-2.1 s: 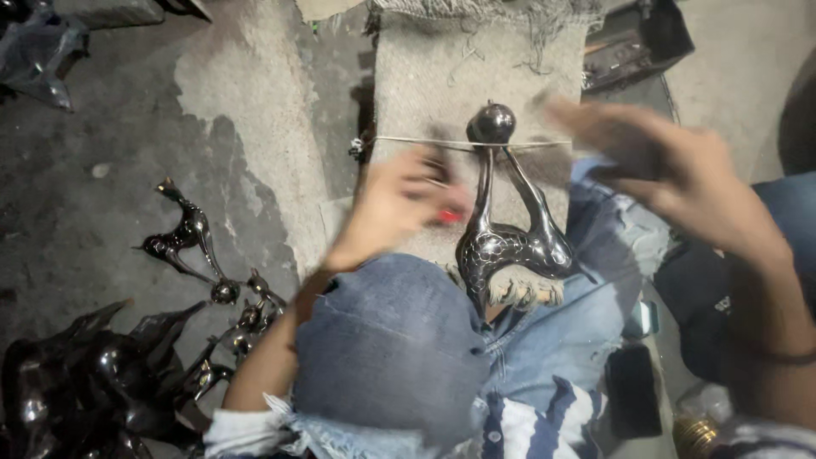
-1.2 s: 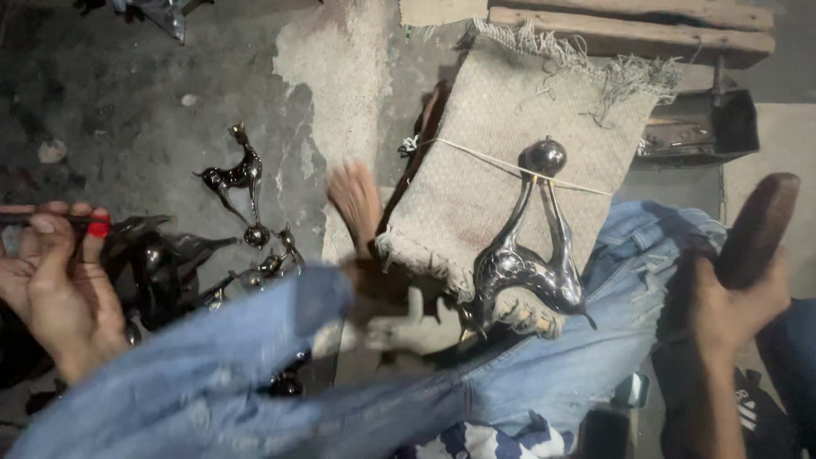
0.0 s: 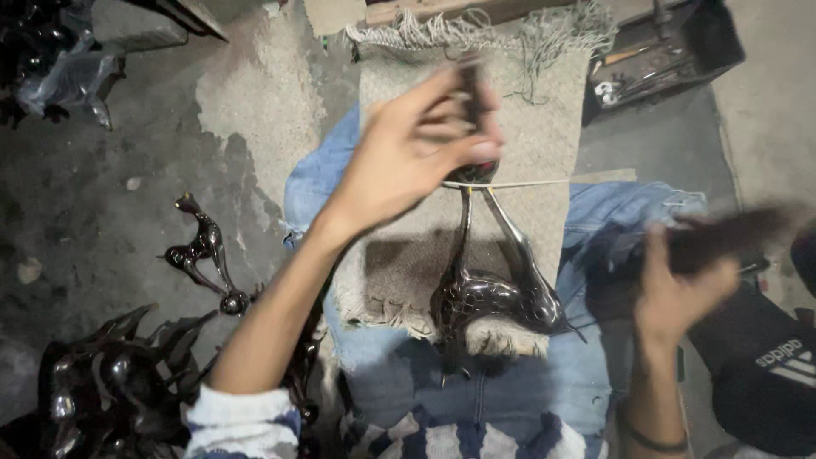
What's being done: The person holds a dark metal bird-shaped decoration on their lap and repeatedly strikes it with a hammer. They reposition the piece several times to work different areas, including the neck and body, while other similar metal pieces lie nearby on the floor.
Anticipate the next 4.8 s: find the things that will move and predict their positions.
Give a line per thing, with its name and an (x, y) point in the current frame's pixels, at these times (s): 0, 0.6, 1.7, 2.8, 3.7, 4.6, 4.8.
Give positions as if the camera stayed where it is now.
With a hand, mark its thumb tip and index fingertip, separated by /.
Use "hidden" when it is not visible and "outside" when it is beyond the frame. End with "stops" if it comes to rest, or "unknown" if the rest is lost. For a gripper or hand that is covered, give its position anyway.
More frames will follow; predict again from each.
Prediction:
metal chisel with red band: (474, 108) (556, 121) (561, 132) (542, 111) (520, 95) (482, 122) (481, 125)
wooden mallet stick: (720, 238) (641, 156) (651, 147) (670, 129) (627, 72) (587, 68) (700, 96)
left hand: (485, 148)/(485, 103) (537, 145)/(578, 97) (527, 154)/(589, 110) (519, 134)/(554, 89) (506, 125)/(526, 61) (466, 137)/(481, 104) (464, 141)/(481, 110)
right hand: (650, 228)/(671, 224) (614, 189)/(647, 170) (625, 184)/(664, 128) (625, 169)/(660, 137) (627, 119)/(665, 23) (639, 65)/(641, 61) (649, 92)/(653, 57)

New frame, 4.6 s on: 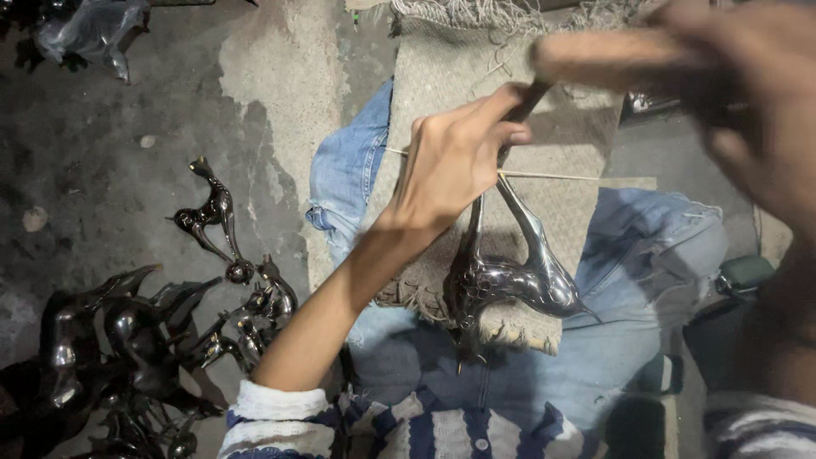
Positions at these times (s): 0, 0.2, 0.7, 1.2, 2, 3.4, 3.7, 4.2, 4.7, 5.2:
metal chisel with red band: (523, 110) (522, 113) (518, 124) (549, 97) (577, 127) (569, 141) (532, 63) (529, 99) (535, 100) (543, 107)
wooden mallet stick: (637, 64) (751, 102) (791, 126) (690, 187) (657, 163) (653, 189) (724, 222) (707, 155) (689, 105) (701, 93)
left hand: (504, 124)/(525, 91) (501, 128)/(523, 97) (500, 130)/(515, 102) (538, 125)/(561, 78) (547, 148)/(596, 111) (538, 151)/(582, 131) (533, 95)/(555, 46) (511, 112)/(538, 81) (505, 116)/(538, 80) (508, 119)/(550, 85)
right hand: (693, 65)/(694, 62) (698, 94)/(707, 58) (710, 149)/(681, 60) (637, 212)/(677, 193) (611, 193)/(659, 151) (630, 204)/(704, 183) (654, 218)/(707, 196) (635, 192)/(663, 174) (688, 120)/(785, 56) (669, 138)/(708, 60)

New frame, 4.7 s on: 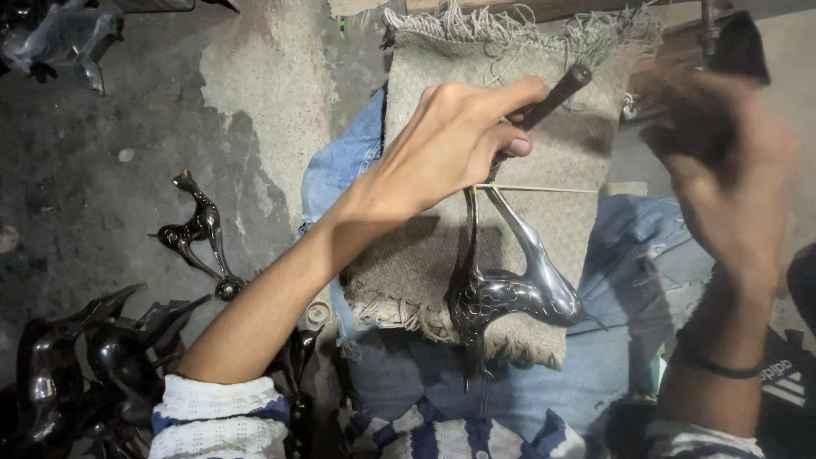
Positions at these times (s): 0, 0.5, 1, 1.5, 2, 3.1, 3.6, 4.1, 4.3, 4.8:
metal chisel with red band: (538, 112) (546, 120) (553, 128) (562, 136) (542, 106) (524, 109) (496, 101) (487, 112) (483, 116) (476, 131)
wooden mallet stick: (689, 115) (701, 103) (755, 123) (657, 159) (727, 184) (642, 61) (596, 6) outside (685, 17) (553, 31)
left hand: (507, 129)/(541, 92) (510, 132)/(553, 97) (512, 137)/(565, 105) (526, 149)/(571, 113) (527, 130)/(556, 77) (508, 122)/(534, 79) (483, 119)/(499, 85) (472, 129)/(487, 102) (473, 136)/(481, 110) (478, 142)/(478, 127)
right hand: (689, 130)/(782, 67) (669, 147)/(709, 72) (648, 169)/(724, 105) (648, 196)/(712, 145) (651, 211)/(674, 207) (663, 101)/(702, 4) (660, 50)/(658, 21) (672, 34)/(651, 6) (628, 54)/(609, 1) (646, 72)/(617, 6)

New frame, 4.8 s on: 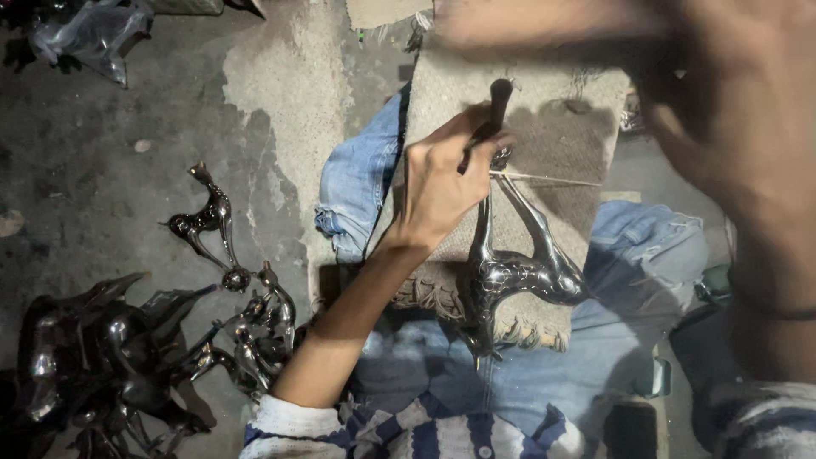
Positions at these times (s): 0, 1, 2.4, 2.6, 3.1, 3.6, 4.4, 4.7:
metal chisel with red band: (496, 121) (507, 106) (537, 117) (519, 96) (529, 108) (510, 103) (483, 113) (480, 121)
wooden mallet stick: (574, 28) (709, 163) (653, 163) (705, 228) (746, 114) (690, 29) outside (562, 44)
left hand: (498, 130)/(498, 118) (497, 120)/(513, 93) (523, 128)/(554, 98) (512, 114)/(534, 81) (506, 112)/(541, 87) (496, 113)/(515, 97) (479, 126)/(488, 119) (480, 133)/(486, 124)
right hand: (650, 65)/(628, 6) (641, 188)/(658, 191) (668, 212)/(695, 153) (658, 221)/(677, 209) (704, 116)/(734, 89) (652, 66)/(686, 1) (628, 31)/(621, 7) (634, 36)/(623, 18)

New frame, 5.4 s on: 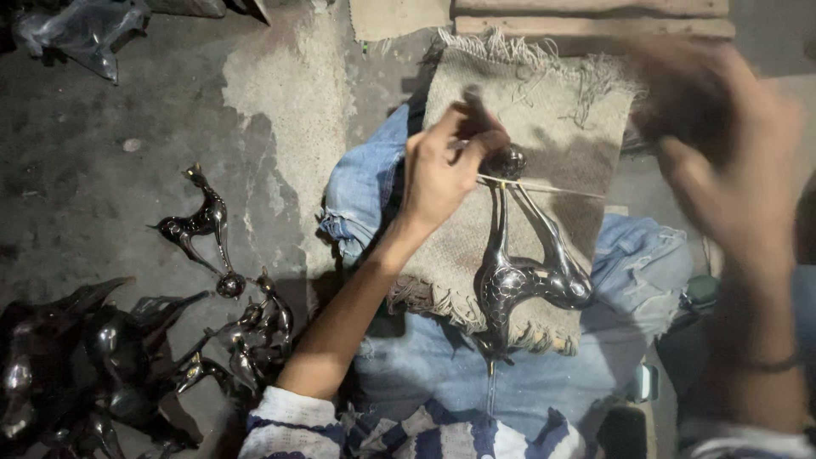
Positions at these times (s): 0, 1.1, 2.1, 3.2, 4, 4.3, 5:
dark metal deer figurine on a ball: (529, 279) (529, 279) (529, 279) (499, 277) (471, 284) stops
metal chisel with red band: (479, 121) (551, 137) (559, 151) (459, 313) (448, 177) (525, 123) (567, 120)
wooden mallet stick: (682, 96) (780, 125) (654, 170) (615, 313) (724, 269) (654, 240) (692, 130)
left hand: (493, 137)/(496, 127) (548, 158)/(563, 126) (531, 162)/(575, 141) (480, 315)/(488, 321) (470, 201)/(467, 182) (540, 147)/(535, 102) (562, 139)/(588, 95)
right hand: (665, 142)/(674, 73) (671, 159)/(746, 95) (660, 202)/(689, 142) (578, 333)/(603, 308) (642, 279)/(673, 256) (618, 250)/(640, 234) (647, 155)/(659, 147)

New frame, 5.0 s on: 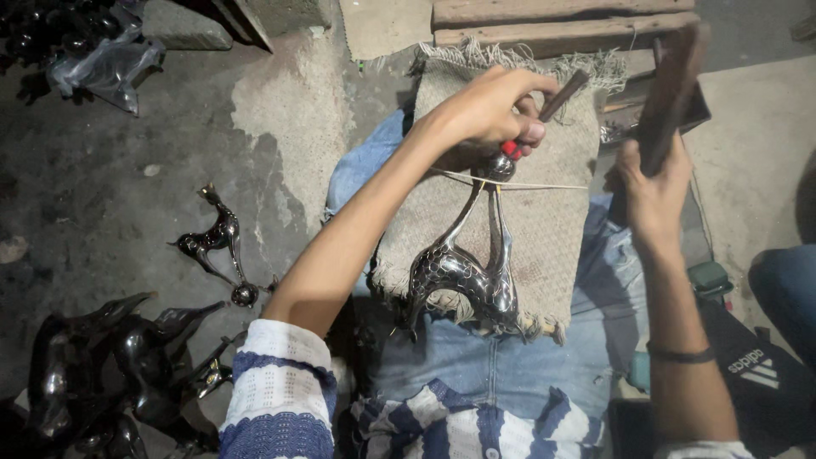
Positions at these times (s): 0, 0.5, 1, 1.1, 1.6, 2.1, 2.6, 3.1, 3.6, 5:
metal chisel with red band: (544, 115) (549, 118) (531, 107) (529, 104) (519, 109) (498, 106) (500, 106) (520, 101) (531, 107) (482, 97)
wooden mallet stick: (663, 115) (678, 80) (677, 49) (671, 40) (666, 21) (625, 36) (580, 33) (664, 8) (615, 58) (587, 1)
left hand: (541, 133)/(562, 90) (540, 135)/(565, 94) (525, 124)/(540, 83) (525, 124)/(536, 82) (518, 128)/(523, 88) (511, 120)/(504, 101) (509, 123)/(506, 102) (526, 117)/(527, 80) (529, 125)/(547, 87) (497, 110)/(485, 96)
right hand: (622, 142)/(636, 134) (618, 126)/(664, 61) (628, 84)/(675, 21) (623, 85)/(654, 23) (604, 73)/outside (594, 87)/(619, 27) (600, 61)/(606, 24) (628, 44)/(659, 8) (618, 95)/(640, 19) (574, 50)/outside

